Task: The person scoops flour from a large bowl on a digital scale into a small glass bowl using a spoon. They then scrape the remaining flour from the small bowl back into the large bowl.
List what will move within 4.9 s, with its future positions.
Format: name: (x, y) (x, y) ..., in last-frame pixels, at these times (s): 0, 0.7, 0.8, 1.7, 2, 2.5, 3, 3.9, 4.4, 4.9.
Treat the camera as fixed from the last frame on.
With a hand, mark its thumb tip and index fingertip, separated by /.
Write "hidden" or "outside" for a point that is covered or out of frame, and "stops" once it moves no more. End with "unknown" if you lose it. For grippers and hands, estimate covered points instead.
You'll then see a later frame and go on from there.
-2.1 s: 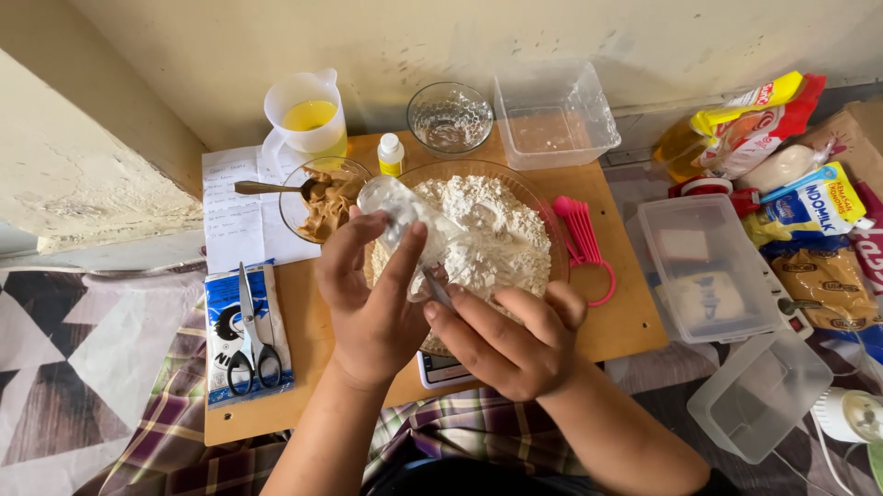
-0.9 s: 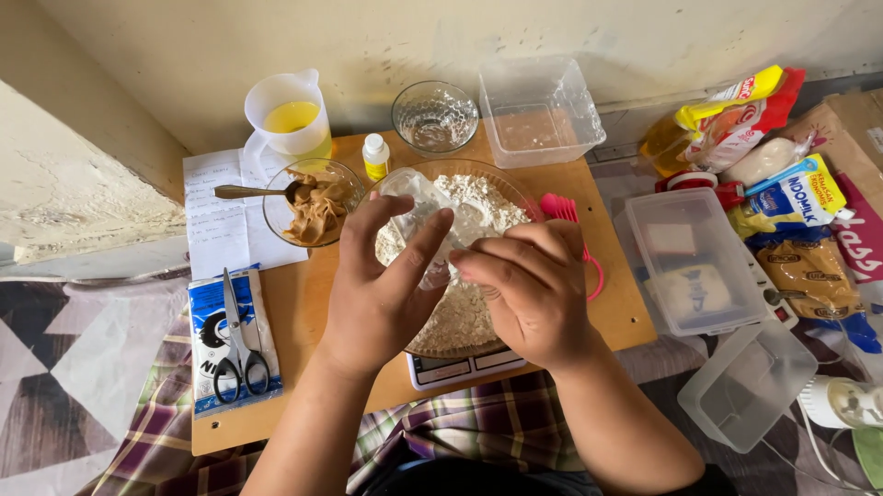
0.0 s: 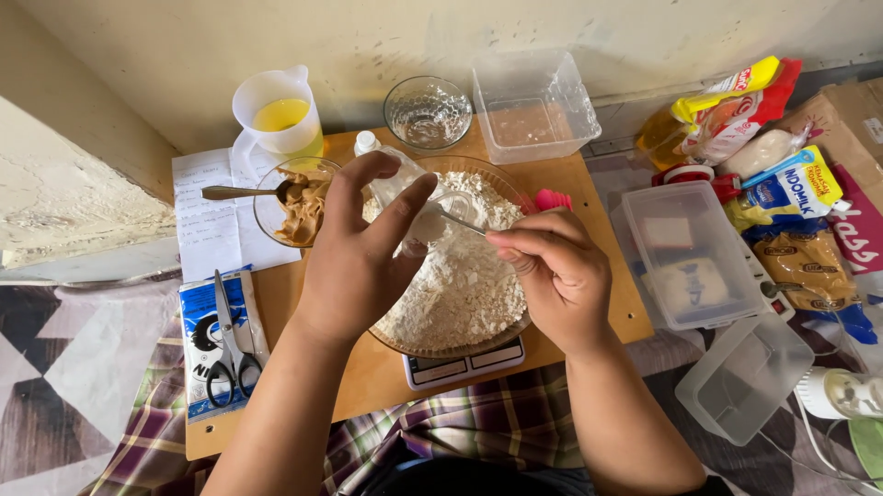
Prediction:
clear plastic cup: (407, 196) (414, 177) (420, 175) (443, 179) (459, 188) (449, 177) (456, 188) (450, 177) (444, 178) (436, 182)
silver metal spoon: (462, 223) (492, 235) (488, 242) (489, 256) (489, 251) (500, 251) (499, 263) (498, 253) (499, 243) (492, 254)
left hand: (407, 227)/(428, 181) (421, 201)/(449, 188) (442, 202)/(461, 199) (472, 226)/(495, 218) (490, 237)/(510, 236) (479, 229)/(495, 226) (481, 237)/(499, 236) (485, 226)/(495, 223) (484, 223)/(489, 221) (477, 223)/(486, 219)
right hand: (505, 242)/(489, 237) (530, 272)/(520, 265) (511, 279)/(509, 273) (518, 283)/(515, 283) (509, 279)/(509, 273) (525, 282)/(528, 280) (531, 280)/(527, 280) (538, 267)/(530, 272) (536, 260)/(530, 266) (539, 266)/(534, 278)

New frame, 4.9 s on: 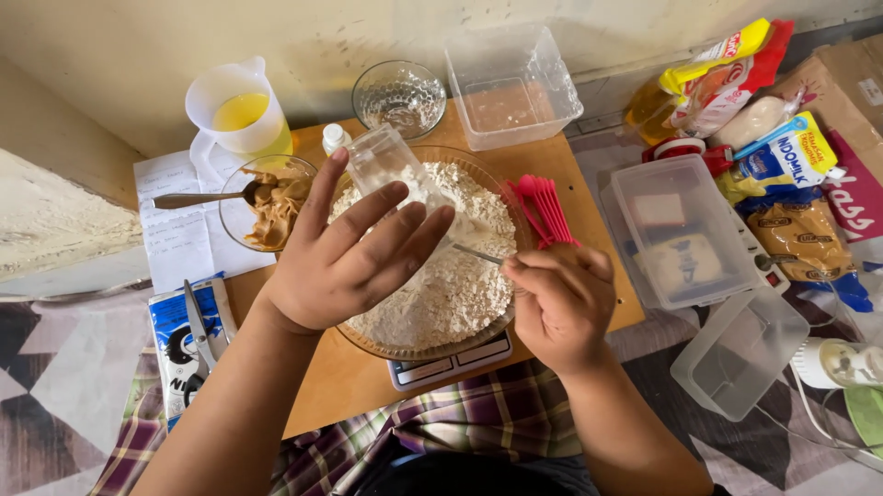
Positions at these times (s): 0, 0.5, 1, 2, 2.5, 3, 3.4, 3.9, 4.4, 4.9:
clear plastic cup: (396, 178) (411, 188) (408, 172) (401, 188) (392, 188) (407, 214) (412, 218) (411, 229) (399, 241) (385, 233)
silver metal spoon: (466, 249) (482, 247) (470, 235) (481, 250) (479, 249) (495, 242) (489, 233) (479, 243) (471, 240) (469, 245)
left hand: (445, 218)/(450, 216) (442, 233)/(446, 239) (448, 245)/(456, 237) (439, 231)/(446, 238) (440, 232)/(448, 233) (398, 219)/(427, 199) (407, 260)/(397, 192) (401, 268)/(392, 210) (377, 242)/(387, 215) (374, 242)/(358, 213)
right hand: (516, 259)/(511, 272) (517, 262)/(512, 264) (511, 264)/(499, 262) (527, 261)/(527, 272) (525, 258)/(525, 270) (539, 260)/(541, 267) (534, 259)/(532, 262) (532, 256)/(528, 255) (523, 250)/(515, 254) (528, 249)/(522, 256)

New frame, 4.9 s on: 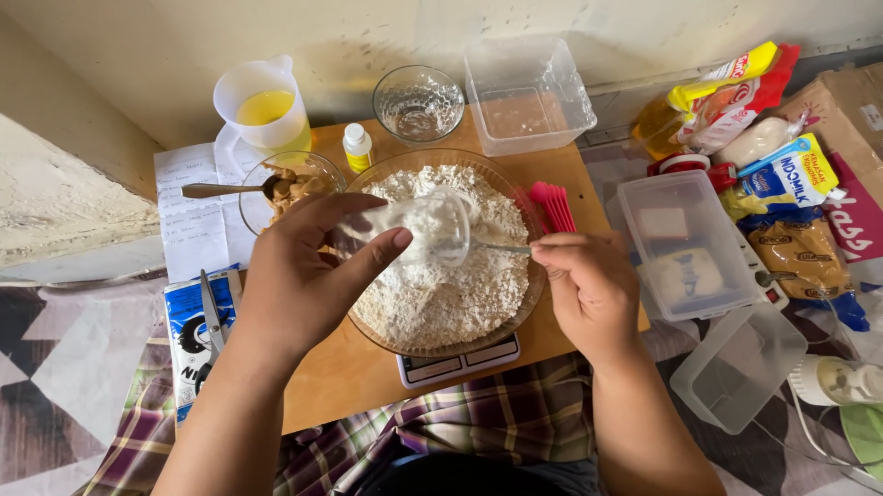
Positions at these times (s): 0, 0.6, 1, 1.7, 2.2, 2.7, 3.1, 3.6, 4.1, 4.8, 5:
clear plastic cup: (411, 229) (337, 208) (402, 253) (343, 136) (318, 34) (330, 26) (403, 63) (415, 84) (418, 86) (418, 86) (421, 68)
silver metal spoon: (487, 245) (509, 205) (453, 241) (379, 121) (333, 19) (340, 9) (416, 49) (425, 74) (427, 76) (427, 76) (432, 57)
small flour-dusted glass bowl: (418, 103) (418, 103) (418, 103) (418, 103) (418, 103) (418, 103) (418, 103) (418, 103) (418, 103) (425, 93) (425, 72)
left hand: (402, 237)/(385, 209) (362, 270)/(320, 233) (412, 299)/(370, 246) (385, 177)/(332, 124) (325, 80)/(288, 37) (342, 69)/(321, 48) (390, 65)/(387, 75) (389, 58)/(394, 100) outside/(354, 78) outside/(364, 55) outside/(362, 25)
right hand: (545, 251)/(539, 257) (547, 249)/(549, 236) (548, 252)/(546, 238) (399, 127)/(380, 126) (358, 19)/(345, 4) (363, 19)/(351, 13) (427, 50)/(415, 47) (439, 69)/(429, 65) outside/(437, 40) outside/(428, 51) outside/(437, 34)

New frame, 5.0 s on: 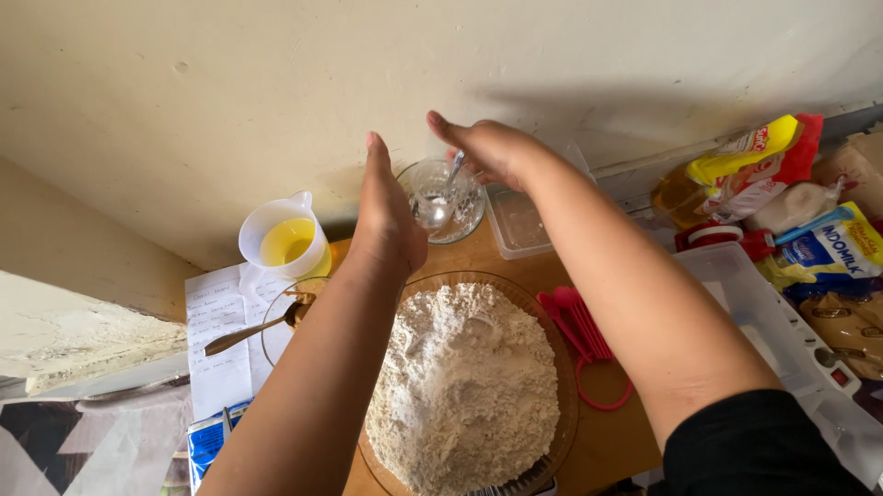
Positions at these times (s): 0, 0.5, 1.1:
clear plastic cup: (436, 197) (535, 167) (542, 197)
silver metal spoon: (446, 186) (550, 151) (553, 182)
small flour-dusted glass bowl: (440, 201) (544, 169) (548, 195)
left hand: (369, 132)/(377, 165) (480, 89)/(476, 129) (500, 128)/(490, 180)
right hand: (426, 109)/(450, 156) (541, 64)/(547, 124) (541, 109)/(551, 157)

